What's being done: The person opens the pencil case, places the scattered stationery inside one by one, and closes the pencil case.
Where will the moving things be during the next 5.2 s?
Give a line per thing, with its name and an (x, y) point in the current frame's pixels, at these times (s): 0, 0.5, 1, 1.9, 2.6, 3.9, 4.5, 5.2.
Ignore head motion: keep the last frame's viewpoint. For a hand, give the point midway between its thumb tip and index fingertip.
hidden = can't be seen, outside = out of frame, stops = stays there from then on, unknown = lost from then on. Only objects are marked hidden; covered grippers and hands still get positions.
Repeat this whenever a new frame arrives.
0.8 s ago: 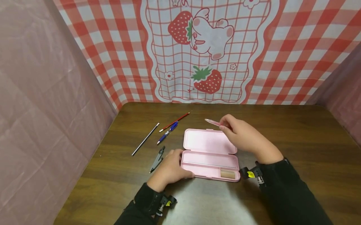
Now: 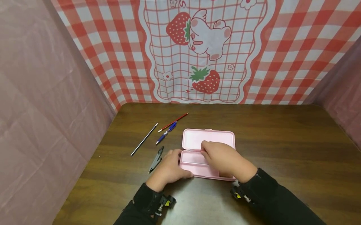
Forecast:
red and clear pen: (199, 151) (199, 159) (201, 161) (205, 162) (214, 165) stops
black and silver striped pencil: (144, 139) (144, 139) (144, 139) (144, 139) (144, 139) (144, 139) (144, 139) (152, 135)
left hand: (191, 163) (191, 162) (191, 163) (191, 163) (191, 162) (177, 148) (153, 134) (150, 140)
right hand: (205, 154) (206, 160) (207, 162) (208, 163) (225, 158) (228, 164) stops

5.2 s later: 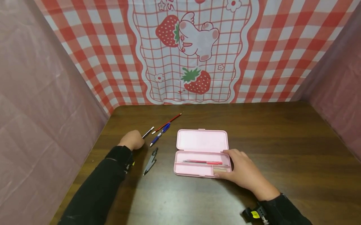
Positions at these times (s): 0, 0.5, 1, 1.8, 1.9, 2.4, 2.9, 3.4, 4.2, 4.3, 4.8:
black and silver striped pencil: (143, 136) (141, 133) (151, 133) (191, 151) (195, 153) (203, 158) (205, 161) (204, 161) (201, 161) stops
left hand: (143, 142) (140, 135) (152, 136) (192, 153) (196, 154) (204, 159) (206, 159) (206, 158) (195, 157) (192, 157) (173, 152)

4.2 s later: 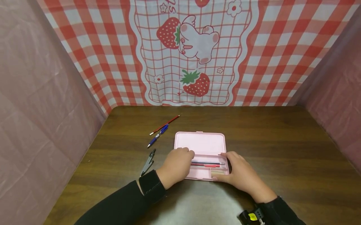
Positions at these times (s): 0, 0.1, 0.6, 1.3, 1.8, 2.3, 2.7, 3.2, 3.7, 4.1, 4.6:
gray drawing compass: (148, 162) (148, 162) (148, 162) (148, 162) (149, 158) (150, 158) (159, 153) (176, 156) (192, 166) (195, 166) (195, 173)
left hand: (194, 159) (190, 158) (171, 154) (155, 158) (152, 161) (152, 159) (161, 157) (178, 159) (192, 165) (194, 166) (197, 170)

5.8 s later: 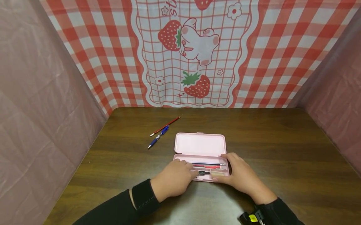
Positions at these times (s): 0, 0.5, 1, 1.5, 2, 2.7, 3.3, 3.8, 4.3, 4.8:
blue ballpoint pen: (159, 137) (159, 137) (159, 137) (160, 135) (160, 134) (162, 131) (164, 132) (177, 134) (179, 141) (190, 148)
left hand: (197, 175) (192, 169) (174, 144) (161, 135) (161, 138) (162, 135) (166, 134) (178, 138) (182, 143) (192, 149)

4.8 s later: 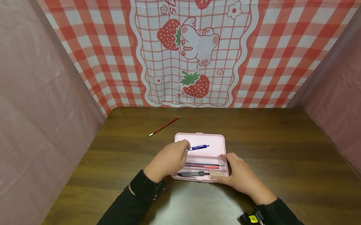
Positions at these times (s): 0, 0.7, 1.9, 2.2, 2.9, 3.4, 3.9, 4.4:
blue ballpoint pen: (190, 149) (197, 160) stops
left hand: (192, 149) (197, 160) (196, 162) (196, 163) (195, 159) (172, 135) (158, 127) (161, 126)

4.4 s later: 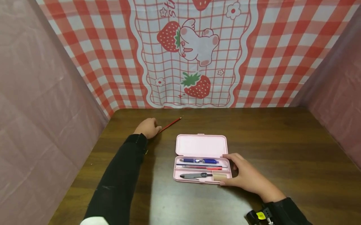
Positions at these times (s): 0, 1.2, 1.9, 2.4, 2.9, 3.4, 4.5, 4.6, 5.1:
red pencil: (166, 128) (166, 125) (168, 127) (176, 130) (175, 131) (184, 134) (201, 162) stops
left hand: (163, 127) (165, 127) (168, 128) (176, 134) (175, 136) (180, 138) (196, 161) stops

